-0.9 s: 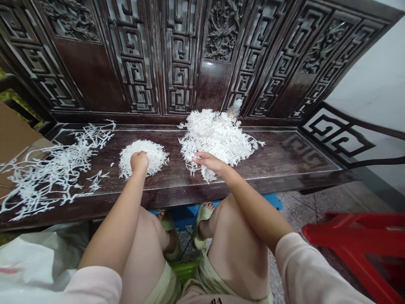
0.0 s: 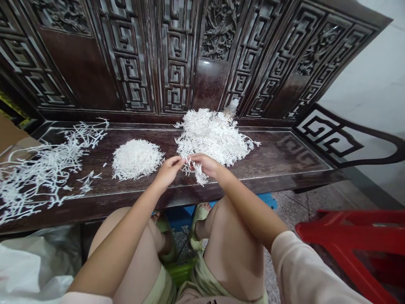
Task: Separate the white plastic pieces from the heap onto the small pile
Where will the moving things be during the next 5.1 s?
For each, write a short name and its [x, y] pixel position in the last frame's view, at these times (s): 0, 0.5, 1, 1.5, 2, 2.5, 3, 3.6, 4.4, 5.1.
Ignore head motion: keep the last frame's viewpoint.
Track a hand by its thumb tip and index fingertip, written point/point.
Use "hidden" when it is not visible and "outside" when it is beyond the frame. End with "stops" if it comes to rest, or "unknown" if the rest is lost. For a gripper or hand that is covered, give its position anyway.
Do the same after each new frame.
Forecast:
left hand: [186, 160]/[187, 163] [180, 158]/[185, 160] [185, 163]/[185, 161] [188, 164]/[187, 163] [174, 156]/[175, 155] [187, 162]/[186, 170] [184, 163]/[183, 170] [183, 162]/[184, 171] [186, 162]/[184, 172] [183, 164]/[181, 174]
right hand: [189, 159]/[188, 161] [190, 160]/[189, 161] [189, 160]/[189, 162] [188, 159]/[189, 163] [187, 159]/[189, 162] [185, 161]/[186, 165] [184, 162]/[185, 166] [183, 164]/[187, 166] [185, 163]/[187, 164] [192, 153]/[192, 154]

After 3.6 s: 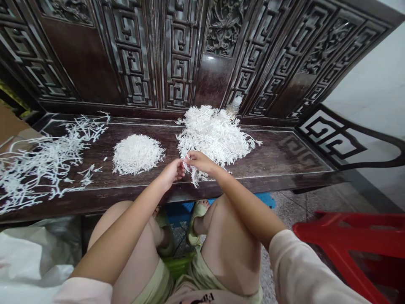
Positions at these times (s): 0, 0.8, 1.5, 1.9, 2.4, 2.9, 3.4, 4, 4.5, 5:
white plastic branched sprig: [194, 171] [195, 172] [196, 167] [202, 164] [194, 167] [194, 171] [203, 162] [191, 167] [192, 169] [194, 172]
left hand: [184, 158]/[184, 167] [186, 158]/[184, 168] [183, 160]/[181, 170] [152, 149]/[152, 154] [184, 158]/[181, 164] [185, 159]/[183, 166] [178, 157]/[178, 163] [155, 145]/[154, 142] [190, 163]/[188, 167] [177, 160]/[182, 156]
right hand: [184, 160]/[188, 162] [186, 159]/[187, 160] [193, 149]/[193, 150] [199, 149]/[201, 153] [187, 155]/[190, 158] [184, 156]/[188, 157] [201, 149]/[203, 151] [186, 155]/[190, 158] [188, 151]/[190, 154] [189, 161]/[189, 158]

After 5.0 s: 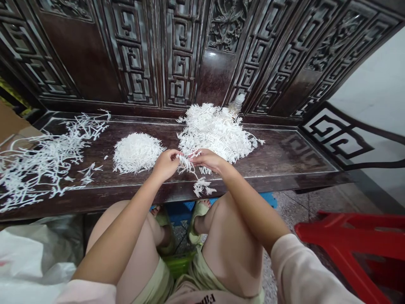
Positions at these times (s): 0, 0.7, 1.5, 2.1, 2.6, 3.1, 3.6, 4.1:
white plastic branched sprig: [195, 171] [194, 166] [195, 170] [178, 171] [185, 174] [189, 173] stops
left hand: [178, 159]/[183, 155] [185, 158]/[185, 155] [182, 153]/[183, 160] stops
right hand: [190, 161]/[190, 157] [189, 154]/[193, 149] [198, 149]/[204, 143] [184, 156]/[185, 157] [185, 155]/[186, 156] [186, 155]/[187, 155] [186, 156]/[188, 160] [189, 157]/[192, 160]

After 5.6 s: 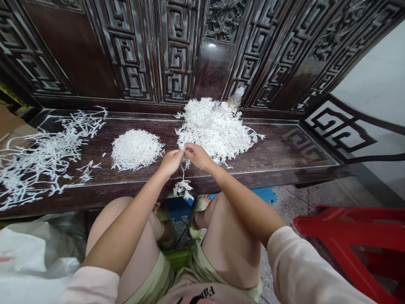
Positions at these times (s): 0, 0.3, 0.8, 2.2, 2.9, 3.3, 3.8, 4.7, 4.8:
white plastic branched sprig: [184, 171] [181, 174] [197, 165] [176, 164] [174, 155] [171, 147] [178, 158] [182, 169] [183, 170]
left hand: [183, 151]/[181, 159] [181, 151]/[180, 158] [171, 152]/[172, 157] [177, 144]/[176, 145] [182, 149]/[172, 128] [179, 138]/[167, 128] [187, 142]/[184, 146] [188, 146]/[185, 159] [189, 146]/[185, 159]
right hand: [185, 152]/[186, 155] [185, 150]/[185, 154] [203, 144]/[205, 148] [185, 145]/[185, 148] [179, 134]/[179, 138] [174, 131]/[176, 137] [183, 137]/[185, 143] [185, 147]/[186, 156] [187, 147]/[188, 155]

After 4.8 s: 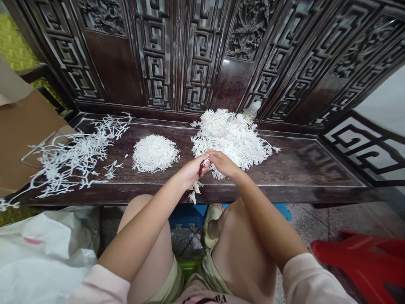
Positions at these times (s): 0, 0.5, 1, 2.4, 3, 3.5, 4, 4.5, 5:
white plastic branched sprig: [201, 177] [203, 175] [207, 174] [196, 176] [198, 176] [211, 178] [195, 177] [199, 174] [204, 173]
left hand: [210, 155]/[205, 167] [209, 154]/[203, 164] [208, 156]/[204, 163] [207, 161]/[201, 167] [203, 158]/[202, 166] [175, 141]/[180, 144] [156, 145]/[155, 142] [113, 172]/[109, 170] [114, 170]/[112, 171]
right hand: [206, 155]/[206, 162] [207, 151]/[208, 160] [206, 149]/[208, 157] [200, 153]/[204, 164] [202, 152]/[206, 161] [218, 158]/[225, 164] [205, 164]/[208, 169] [208, 160]/[213, 167] [212, 160]/[217, 167]

